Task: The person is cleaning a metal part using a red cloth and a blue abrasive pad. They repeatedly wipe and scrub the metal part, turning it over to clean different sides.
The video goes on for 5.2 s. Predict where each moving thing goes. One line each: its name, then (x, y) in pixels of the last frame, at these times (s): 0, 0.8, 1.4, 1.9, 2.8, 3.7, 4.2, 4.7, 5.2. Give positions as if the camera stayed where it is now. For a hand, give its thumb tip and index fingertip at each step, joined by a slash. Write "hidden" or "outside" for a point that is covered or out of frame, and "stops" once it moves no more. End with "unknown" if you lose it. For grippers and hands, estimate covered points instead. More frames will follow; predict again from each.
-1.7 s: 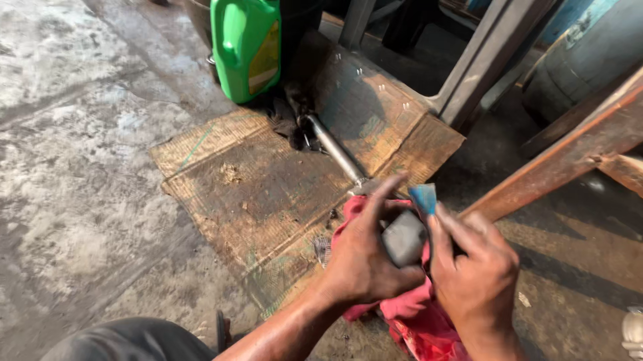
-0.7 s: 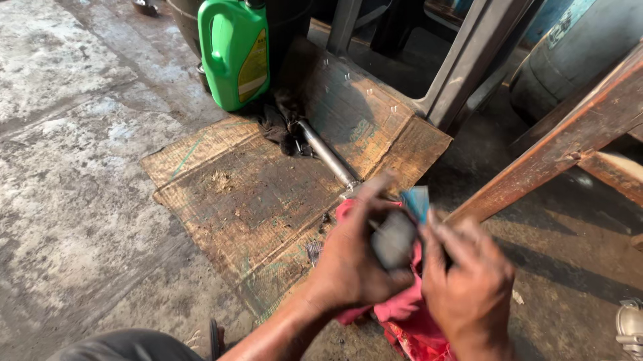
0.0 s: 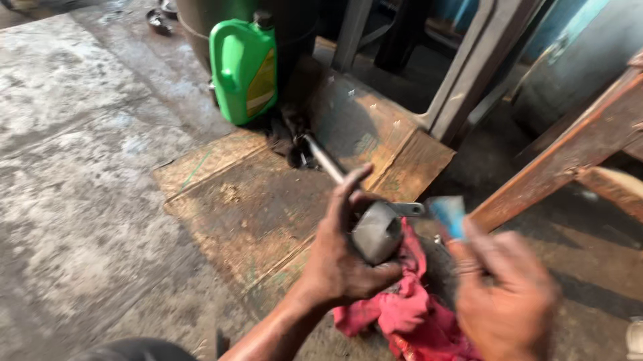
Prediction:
rounded silver metal housing: (378, 233) (396, 251) (412, 263) (396, 258) (415, 255) (410, 253) (413, 251) (405, 241) (396, 263)
blue abrasive pad: (448, 216) (413, 202) (429, 207) (416, 224) (367, 343) stops
left hand: (398, 259)/(362, 160) (410, 284)/(397, 184) (421, 299)/(417, 187) (399, 291)/(407, 185) (335, 228)/(305, 156) (258, 225)/(232, 195) (253, 234)/(237, 216) (304, 234)/(294, 225) (405, 254)/(393, 221)
right hand: (442, 254)/(451, 238) (420, 241)/(421, 228) (440, 244)/(440, 230) (435, 263)/(435, 254) (402, 275)/(389, 228) (392, 277)/(387, 229) (383, 267)/(377, 237) (378, 263)/(377, 224) (418, 245)/(376, 255)

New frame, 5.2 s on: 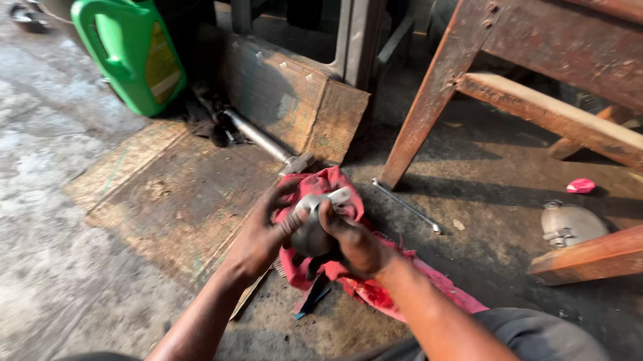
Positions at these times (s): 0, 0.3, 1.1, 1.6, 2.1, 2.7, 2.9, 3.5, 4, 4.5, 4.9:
rounded silver metal housing: (312, 223) (290, 212) (279, 203) (310, 220) (300, 219) (283, 225) (282, 219) (283, 222) (267, 199) (287, 208) (289, 208)
blue abrasive pad: (311, 298) (311, 298) (316, 231) (320, 202) (325, 191) (299, 200) (284, 208) (283, 204) (317, 192) (271, 204) (272, 202)
left hand: (315, 212)/(303, 183) (315, 230)/(310, 207) (295, 217)/(286, 192) (321, 242)/(305, 205) (321, 239)/(300, 194) (293, 244)/(285, 216) (295, 238)/(285, 214) (299, 237)/(287, 213) (285, 215)/(268, 187) (306, 221)/(291, 177) (307, 223)/(293, 178)
right hand: (328, 200)/(298, 220) (328, 195)/(292, 212) (328, 236)/(326, 232) (329, 205)/(337, 204) (334, 184)/(345, 174) (308, 212)/(314, 206) (297, 220)/(297, 206) (292, 217)/(292, 207) (324, 208)/(327, 201) (290, 213)/(283, 198) (295, 211)/(287, 195)

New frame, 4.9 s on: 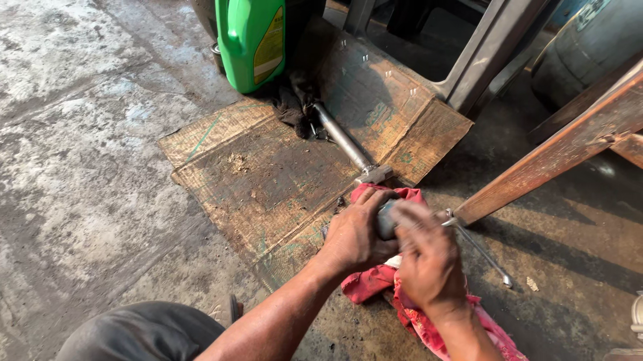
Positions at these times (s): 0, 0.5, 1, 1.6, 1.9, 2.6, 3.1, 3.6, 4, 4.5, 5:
rounded silver metal housing: (387, 220) (385, 218) (415, 219) (427, 258) (416, 243) (375, 197) (357, 189) (347, 183) (357, 189) (379, 199) (375, 203)
blue abrasive pad: (383, 212) (384, 209) (412, 203) (446, 195) (441, 183) (383, 219) (409, 245) (387, 310) stops
flat metal scraper blade: (393, 262) (393, 262) (393, 262) (393, 262) (393, 262) (393, 262) (393, 262) (393, 262) (416, 235) (387, 224) (388, 225)
left hand: (403, 240)/(397, 191) (404, 238)/(398, 190) (427, 254)/(418, 186) (419, 230)/(426, 217) (386, 205)/(429, 211) (334, 178)/(378, 168) (297, 164)/(358, 158) (300, 157)/(347, 152) (307, 164)/(357, 162) (327, 172)/(380, 176) (330, 175)/(372, 179)
right hand: (400, 226)/(394, 208) (403, 224)/(395, 205) (452, 211)/(436, 202) (479, 208)/(454, 202) (456, 205)/(448, 193) (382, 251)/(381, 226) (402, 259)/(405, 241) (398, 251)/(399, 241) (415, 242)/(406, 223) (404, 234)/(408, 222) (402, 239)/(403, 225)

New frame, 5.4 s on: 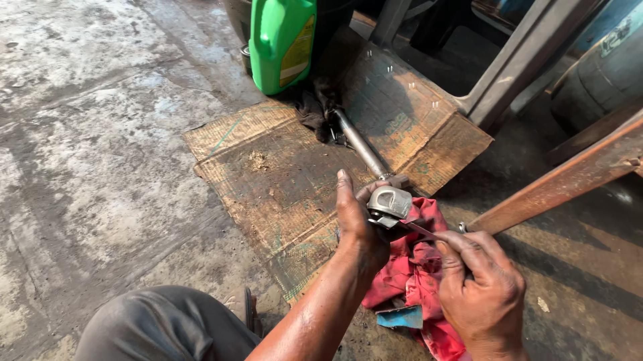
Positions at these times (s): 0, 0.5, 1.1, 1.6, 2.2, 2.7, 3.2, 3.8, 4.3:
rounded silver metal housing: (389, 205) (402, 207) (401, 204) (402, 210) (398, 219) (367, 197) (378, 204) (377, 205) (395, 216)
red cloth: (417, 276) (417, 276) (417, 276) (417, 276) (417, 276) (417, 276) (421, 266) (439, 271) (426, 303)
flat metal scraper blade: (420, 230) (416, 232) (429, 232) (465, 236) (446, 255) (445, 319) (446, 351) (446, 351) hidden
left hand: (340, 174)/(391, 182) (347, 167)/(402, 184) (346, 161)/(402, 173) (355, 163)/(405, 177) (385, 180)/(409, 177) (352, 168)/(363, 157) (370, 180)/(372, 168) (368, 181)/(377, 168) (392, 198)/(391, 186)
right hand: (441, 243)/(444, 233) (434, 242)/(436, 232) (451, 242)/(451, 232) (477, 241)/(475, 219) (439, 249)/(441, 241) (435, 305)/(439, 304) (403, 282)/(424, 264) (479, 258)/(473, 248) (400, 260)/(425, 208)

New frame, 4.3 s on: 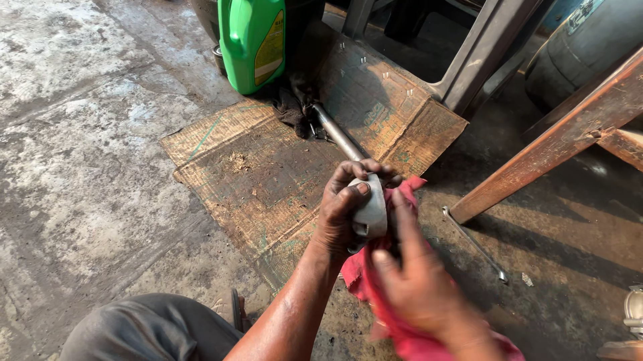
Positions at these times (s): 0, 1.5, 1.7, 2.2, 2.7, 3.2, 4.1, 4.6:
rounded silver metal housing: (370, 207) (388, 216) (398, 222) (374, 211) (395, 215) (395, 224) (349, 194) (363, 192)
red cloth: (387, 286) (412, 312) (418, 312) (410, 306) (417, 310) (417, 315) (404, 285) (385, 292)
left hand: (365, 189)/(364, 178) (386, 200)/(383, 190) (394, 205)/(391, 194) (367, 191)/(365, 183) (388, 203)/(386, 190) (374, 195)/(395, 184) (322, 166)/(335, 155) (342, 167)/(341, 164)
right hand: (379, 250)/(401, 197) (410, 222)/(410, 218) (410, 230)/(410, 223) (384, 257)/(381, 251) (407, 224)/(406, 218) (430, 201)/(432, 204) (432, 232)/(420, 239) (379, 271)/(390, 261)

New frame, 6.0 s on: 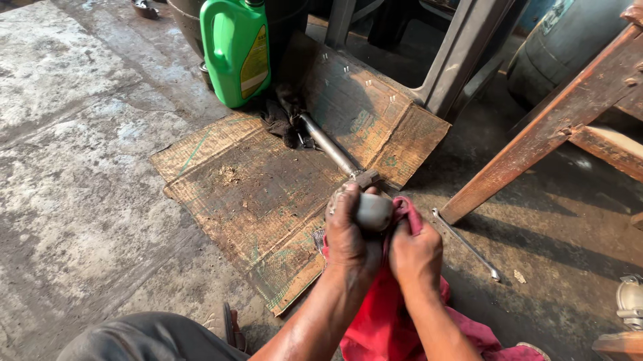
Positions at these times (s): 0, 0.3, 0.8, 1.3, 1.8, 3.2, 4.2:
rounded silver metal housing: (372, 212) (350, 202) (362, 199) (333, 188) (357, 210) (386, 243) (358, 224)
red cloth: (392, 306) (390, 286) (409, 278) (406, 260) (406, 260) (406, 273) (407, 277)
flat metal scraper blade: hidden hidden hidden hidden (452, 240) (434, 211) (438, 206)
left hand: (350, 185)/(355, 181) (317, 177)/(340, 179) (334, 171)/(347, 175) (302, 165)/(326, 170) (380, 208)/(362, 198) (403, 248)/(394, 243) (343, 183)/(351, 192)
right hand: (413, 213)/(410, 214) (402, 221)/(392, 204) (461, 191)/(465, 189) (381, 345)/(373, 332) (455, 250)/(458, 237) (430, 218)/(433, 218) (442, 220)/(432, 219)

